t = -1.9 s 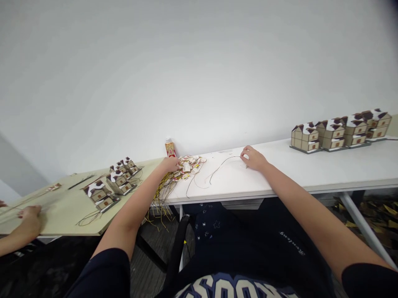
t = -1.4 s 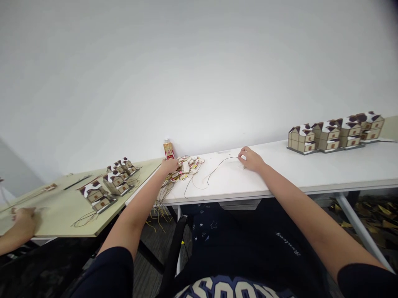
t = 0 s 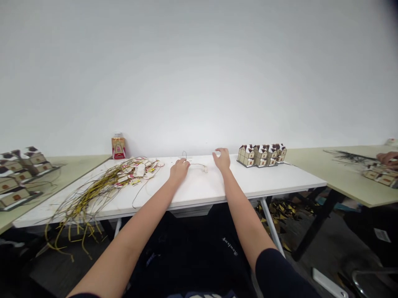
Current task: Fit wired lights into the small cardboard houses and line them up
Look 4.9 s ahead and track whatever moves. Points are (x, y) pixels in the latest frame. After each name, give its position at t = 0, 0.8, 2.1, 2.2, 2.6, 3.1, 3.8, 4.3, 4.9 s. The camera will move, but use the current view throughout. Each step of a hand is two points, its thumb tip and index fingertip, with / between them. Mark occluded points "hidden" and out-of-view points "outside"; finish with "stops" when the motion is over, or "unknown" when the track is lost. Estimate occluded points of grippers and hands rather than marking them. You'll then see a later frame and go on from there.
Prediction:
small cardboard house with snowy roof: (246, 156) (245, 155) (220, 157) (215, 158) (204, 160) (204, 160) (204, 160) (189, 158) (191, 160)
small cardboard house with snowy roof: (261, 156) (261, 156) (245, 159) (241, 160) (226, 154) (236, 155) (235, 160) stops
single thin wire with small red and white end piece: (197, 165) (200, 166) (200, 167) (200, 167) (195, 166) (193, 163) (195, 159) (204, 161) (204, 167)
left hand: (189, 165)/(190, 166) (192, 165)/(193, 166) (192, 166)/(194, 167) (192, 166)/(193, 167) (192, 166)/(193, 167) (192, 166)/(193, 166) (193, 165)/(195, 164) (198, 169)/(200, 168) (196, 168)/(193, 153)
right hand: (215, 153)/(216, 150) (247, 154)/(251, 153) (220, 156)/(227, 157) (215, 157)/(222, 157) (216, 151)/(224, 146) (230, 154)/(242, 151) (215, 161)/(213, 157) (210, 161)/(208, 157) (209, 157)/(206, 154)

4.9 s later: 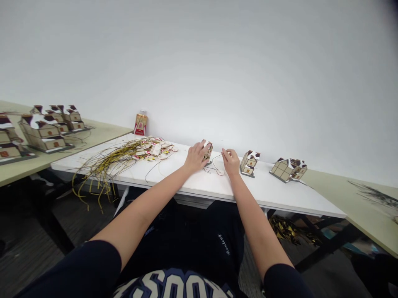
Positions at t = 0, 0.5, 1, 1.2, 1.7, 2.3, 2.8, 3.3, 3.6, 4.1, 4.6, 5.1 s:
small cardboard house with snowy roof: (206, 151) (203, 153) (203, 151) (203, 152) (202, 151) (201, 150) stops
single thin wire with small red and white end piece: (216, 161) (217, 163) (216, 161) (216, 161) (214, 160) (209, 161) stops
left hand: (208, 160)/(209, 145) (203, 156)/(192, 143) (204, 155)/(194, 143) (203, 155)/(194, 144) (203, 153)/(194, 146) (201, 152)/(191, 143) (201, 152)/(191, 144) (201, 153)/(191, 145) (202, 153)/(192, 144) (201, 151)/(191, 145) stops
right hand: (224, 153)/(222, 149) (222, 153)/(221, 153) (220, 151)/(219, 152) (217, 149)/(217, 149) (215, 145)/(214, 146) (209, 155)/(208, 155) (208, 157)/(206, 157) (203, 163)/(206, 158) (206, 163)/(206, 158) (212, 160)/(208, 154) (211, 159)/(210, 159) (212, 159)/(211, 160)

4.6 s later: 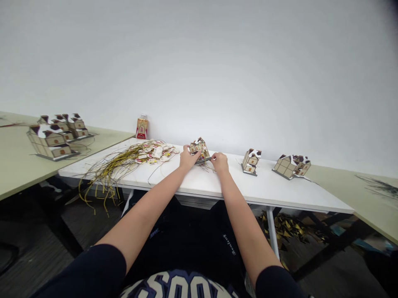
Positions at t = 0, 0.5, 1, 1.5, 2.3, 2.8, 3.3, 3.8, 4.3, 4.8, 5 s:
single thin wire with small red and white end piece: (208, 163) (208, 162) (207, 163) (210, 160) (215, 160) (211, 157) (208, 157) stops
right hand: (212, 159)/(211, 159) (214, 159)/(212, 160) (215, 159)/(215, 159) (224, 151)/(225, 153) (234, 154)/(235, 157) (212, 156)/(212, 155) (204, 157)/(207, 153) (207, 159)/(210, 157) (208, 155)/(212, 155) (204, 158)/(210, 158) (203, 159)/(209, 159)

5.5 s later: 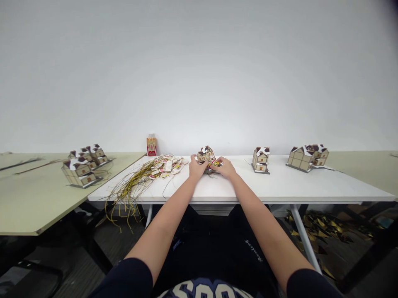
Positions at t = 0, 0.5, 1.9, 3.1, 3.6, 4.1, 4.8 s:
right hand: (212, 166)/(216, 164) (214, 161)/(216, 162) (214, 161)/(216, 160) (215, 161)/(217, 161) (213, 161)/(217, 159) stops

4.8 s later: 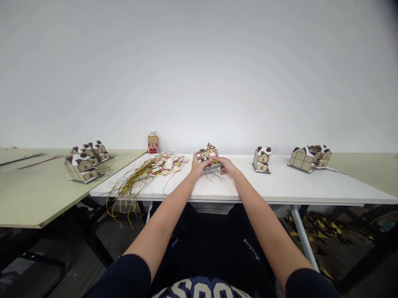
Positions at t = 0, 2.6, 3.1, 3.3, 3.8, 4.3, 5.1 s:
small cardboard house with snowy roof: (209, 156) (67, 160) (72, 169) (74, 171) (71, 173) (70, 179) (70, 179)
single thin wire with small red and white end piece: (213, 157) hidden hidden (87, 177) (86, 177) (82, 185) (82, 185)
left hand: (212, 160)/(201, 152) (92, 166)/(47, 154) (94, 174)/(48, 169) (95, 179)/(49, 172) (92, 180)/(37, 176) (129, 168)/(116, 161) (174, 170)/(174, 172)

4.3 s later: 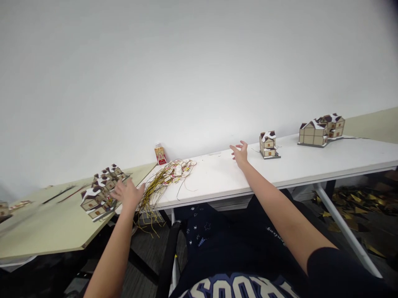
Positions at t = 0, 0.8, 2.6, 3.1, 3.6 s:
left hand: (143, 182)/(131, 178) (184, 175)/(184, 177) (165, 173)/(162, 170) (159, 170)/(156, 169) (155, 179)/(150, 177)

